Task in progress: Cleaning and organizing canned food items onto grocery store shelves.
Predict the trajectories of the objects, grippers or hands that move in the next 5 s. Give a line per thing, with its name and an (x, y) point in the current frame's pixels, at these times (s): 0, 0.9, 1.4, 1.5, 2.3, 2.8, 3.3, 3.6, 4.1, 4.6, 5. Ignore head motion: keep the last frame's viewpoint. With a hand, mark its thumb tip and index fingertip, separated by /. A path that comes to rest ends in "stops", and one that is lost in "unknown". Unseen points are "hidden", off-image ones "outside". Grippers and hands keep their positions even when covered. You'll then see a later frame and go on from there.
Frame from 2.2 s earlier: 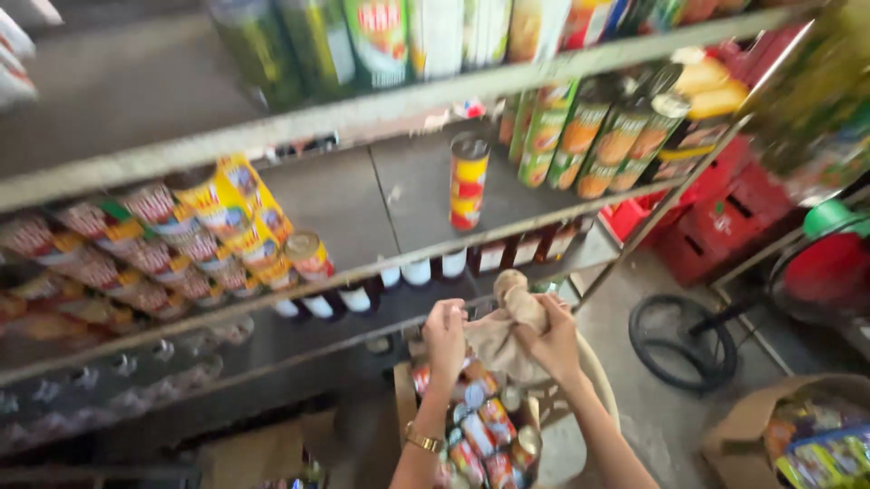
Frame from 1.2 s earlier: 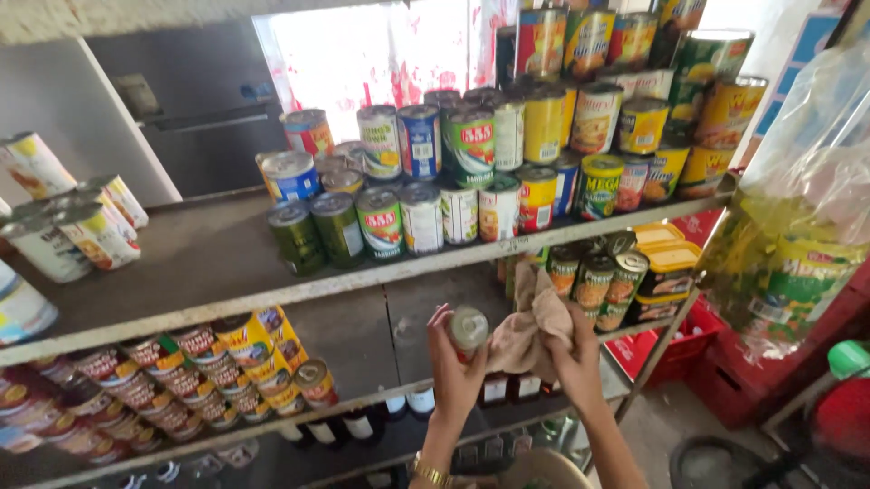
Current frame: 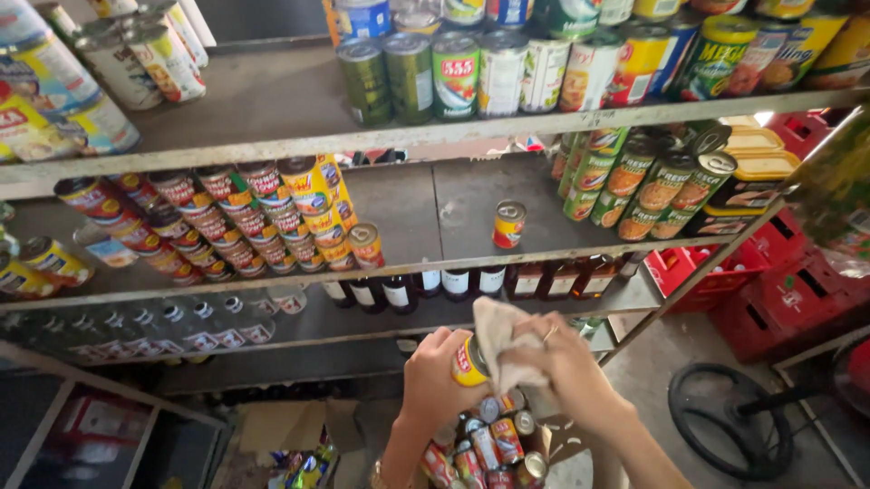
beige cleaning cloth: (508, 348) (499, 354) (492, 354) (493, 358) (474, 350) (488, 343) (502, 348) (508, 334) (512, 346) (492, 344) (498, 356)
yellow and red 555 can: (470, 363) (468, 370) (464, 377) (469, 382) (450, 325) (461, 329) (466, 339) (473, 338) (468, 338) (461, 347) (470, 352)
left hand: (495, 380)/(474, 343) (492, 386)/(467, 352) (489, 397)/(460, 370) (491, 400)/(471, 361) (455, 340)/(477, 324) (451, 326)/(496, 316) (446, 332)/(491, 331) (458, 332)/(501, 326) (453, 332)/(491, 330) (471, 353)/(468, 331) (442, 331)/(458, 327)
right hand: (536, 379)/(502, 354) (526, 388)/(496, 368) (513, 389)/(492, 363) (512, 396)/(488, 370) (472, 388)/(472, 370) (484, 378)/(492, 363) (487, 380)/(509, 369) (491, 367)/(520, 362) (493, 377)/(517, 373) (488, 364)/(507, 329) (496, 364)/(507, 339)

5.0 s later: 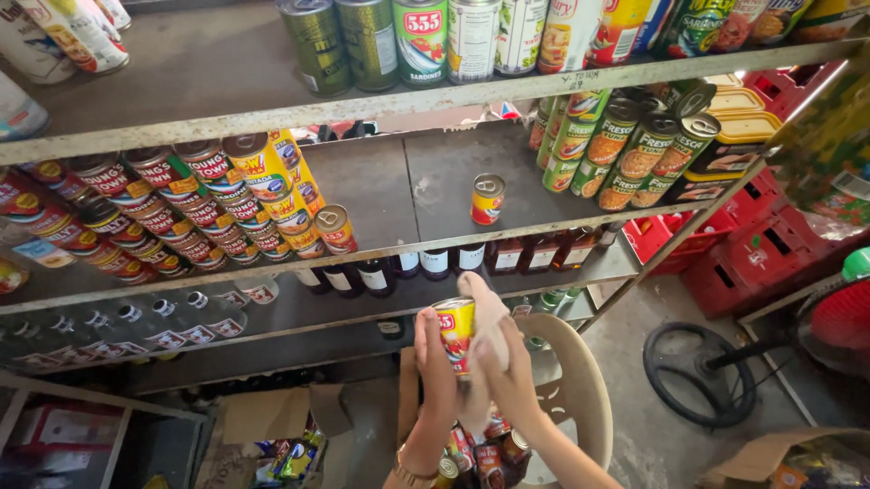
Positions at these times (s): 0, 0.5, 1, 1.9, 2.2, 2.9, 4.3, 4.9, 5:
beige cleaning cloth: (485, 337) (489, 324) (499, 317) (488, 317) (485, 334) (476, 354) (489, 333) (485, 361) (481, 373)
yellow and red 555 can: (455, 334) (471, 350) (476, 346) (474, 361) (463, 350) (464, 382) (475, 372) (463, 381) (454, 383)
left hand: (425, 315)/(442, 310) (446, 320)/(454, 317) (451, 321)/(470, 326) (447, 344)/(467, 337) (450, 363)/(466, 327) (460, 377)/(456, 363) (455, 349)/(484, 351) (450, 363)/(476, 358) (446, 367)/(471, 364)
right hand: (483, 345)/(493, 319) (488, 316)/(476, 298) (496, 305)/(489, 292) (474, 325)/(479, 304) (469, 355)/(480, 316) (483, 345)/(473, 332) (486, 328)/(483, 322) (476, 384)/(500, 344) (467, 410)/(489, 352)

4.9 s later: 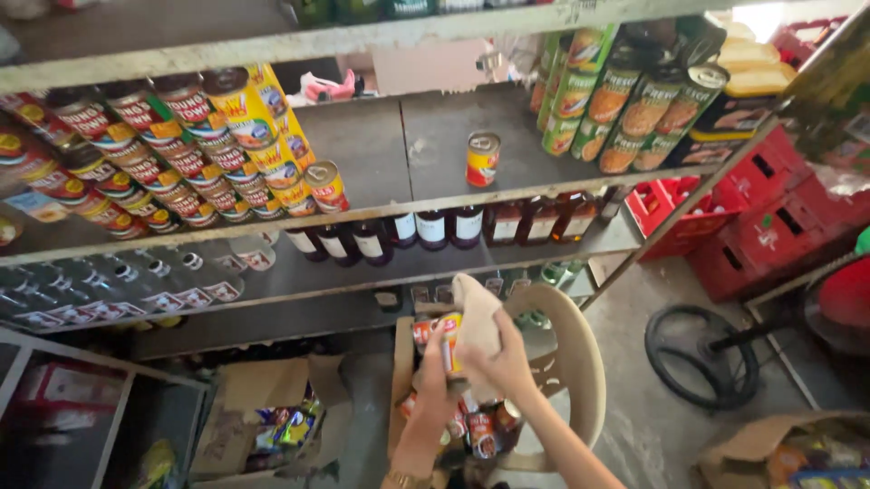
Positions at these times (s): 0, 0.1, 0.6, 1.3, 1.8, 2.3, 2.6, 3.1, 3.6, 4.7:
beige cleaning cloth: (477, 326) (471, 337) (519, 320) (484, 353) (494, 355) (499, 369) (480, 355) (492, 347) (494, 335) (466, 369)
yellow and red 555 can: (453, 345) (444, 348) (465, 352) (456, 357) (458, 352) (466, 365) (453, 361) (454, 353) (465, 356) (432, 323)
left hand: (441, 326)/(468, 323) (437, 331)/(463, 329) (494, 369)/(477, 336) (484, 367)/(464, 333) (477, 369)/(467, 322) (489, 371)/(468, 337) (486, 364)/(462, 332) (475, 369)/(455, 328) (485, 368)/(465, 333) (409, 309)/(433, 309)
right hand: (466, 349)/(493, 309) (455, 373)/(481, 316) (547, 303)/(534, 292) (492, 359)/(492, 352) (497, 359)/(493, 353) (494, 358)/(490, 356) (471, 373)/(478, 356) (482, 357)/(498, 352) (479, 340)/(488, 323) (473, 374)/(462, 365)

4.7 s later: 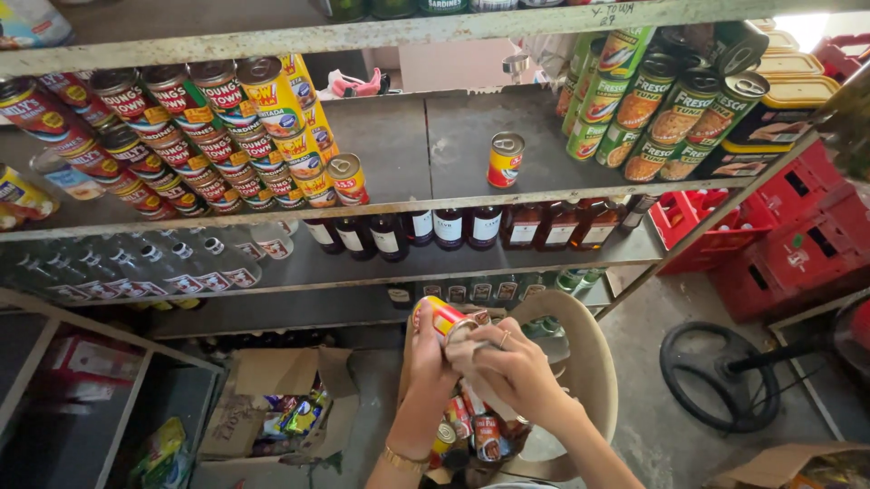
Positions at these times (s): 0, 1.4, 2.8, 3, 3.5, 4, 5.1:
beige cleaning cloth: (476, 367) (479, 334) hidden hidden hidden hidden (467, 332)
yellow and red 555 can: (443, 322) (455, 349) (385, 203) (342, 141) (317, 121) (332, 129) (322, 141)
yellow and red 555 can: (504, 160) (504, 160) (504, 160) (504, 160) (504, 160) (504, 160) (504, 139)
left hand: (421, 307)/(444, 309) (458, 330)/(457, 333) (355, 217)/(368, 203) (304, 183)/(323, 167) (308, 171)/(323, 159) (313, 173)/(328, 162) (509, 148)/(488, 126)
right hand: (482, 372)/(472, 363) (478, 321)/(483, 310) (382, 239)/(387, 206) (338, 170)/(345, 137) (315, 146)/(326, 113) (346, 168)/(349, 137) (520, 162)/(522, 140)

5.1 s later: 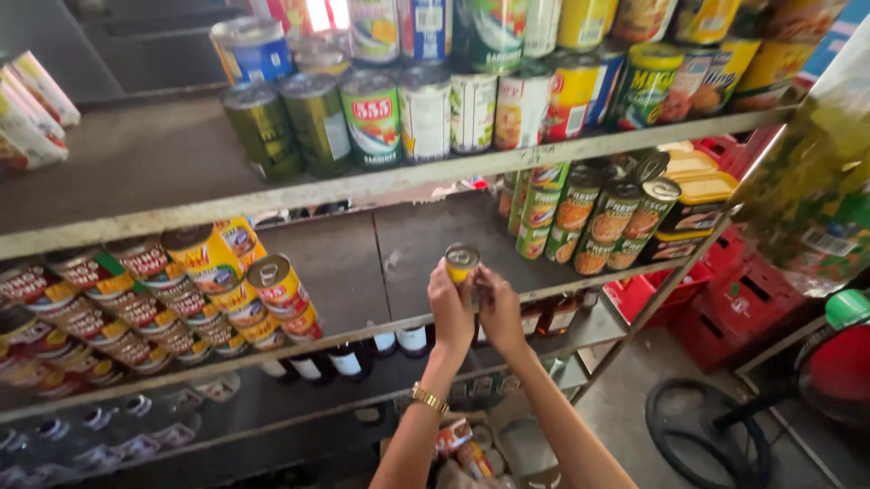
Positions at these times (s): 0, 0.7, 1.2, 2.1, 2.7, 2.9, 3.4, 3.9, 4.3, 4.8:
beige cleaning cloth: (457, 477) outside (468, 463) outside outside outside outside outside outside outside
yellow and red 555 can: (462, 266) outside outside (442, 477) (430, 472) (444, 487) outside (447, 483) (432, 482) (436, 484)
left hand: (468, 275)/(445, 257) (455, 485)/(434, 474) outside/(445, 482) outside/(441, 452) outside/(429, 454) outside/(442, 465) outside/(439, 465) outside/(437, 461) outside/(425, 463) outside/(431, 462)
right hand: (480, 286)/(478, 265) outside/(454, 471) (482, 468)/(484, 439) (479, 487)/(466, 463) outside/(459, 465) outside/(448, 482) outside/(438, 487) outside/(449, 474) outside/(453, 486) outside

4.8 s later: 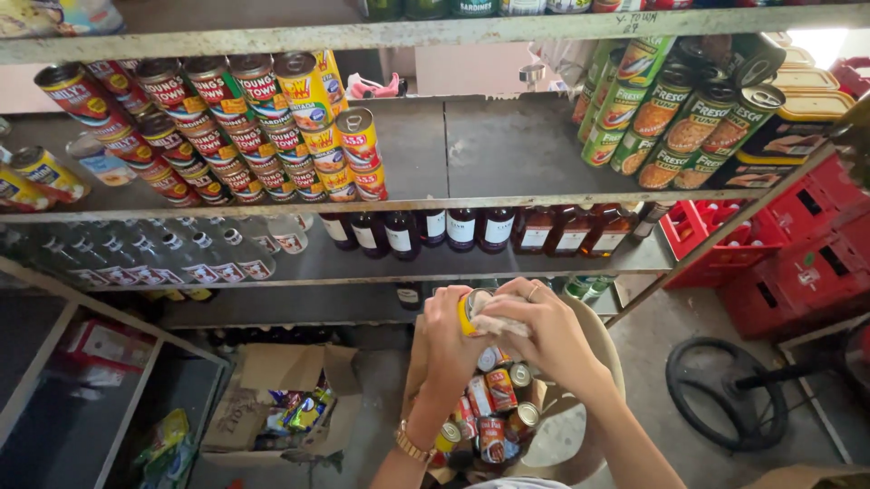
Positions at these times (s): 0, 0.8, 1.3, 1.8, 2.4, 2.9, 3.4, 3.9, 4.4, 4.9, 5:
beige cleaning cloth: (498, 318) (493, 301) (495, 311) (472, 305) (489, 315) (486, 323) (452, 293) (457, 289) (468, 279) (458, 273) (456, 283)
yellow and red 555 can: (472, 314) (471, 315) (469, 312) (451, 285) (447, 294) (438, 302) (459, 345) (457, 336) (454, 328) stops
left hand: (500, 326)/(472, 292) (495, 325)/(466, 295) (497, 324)/(465, 294) (442, 280)/(474, 280) (425, 277)/(454, 280) (423, 288)/(435, 285) (441, 312)/(461, 309) (426, 307)/(446, 319) (449, 327)/(433, 294) (457, 346)/(439, 296) (456, 334)/(445, 295)
right hand: (503, 327)/(485, 306) (501, 312)/(478, 291) (497, 321)/(479, 300) (479, 326)/(471, 301) (489, 337)/(474, 315) (497, 345)/(475, 327) (459, 303)/(450, 272) (469, 307)/(457, 282) (465, 293)/(469, 258) (460, 303)/(455, 271) (463, 309)/(456, 280)

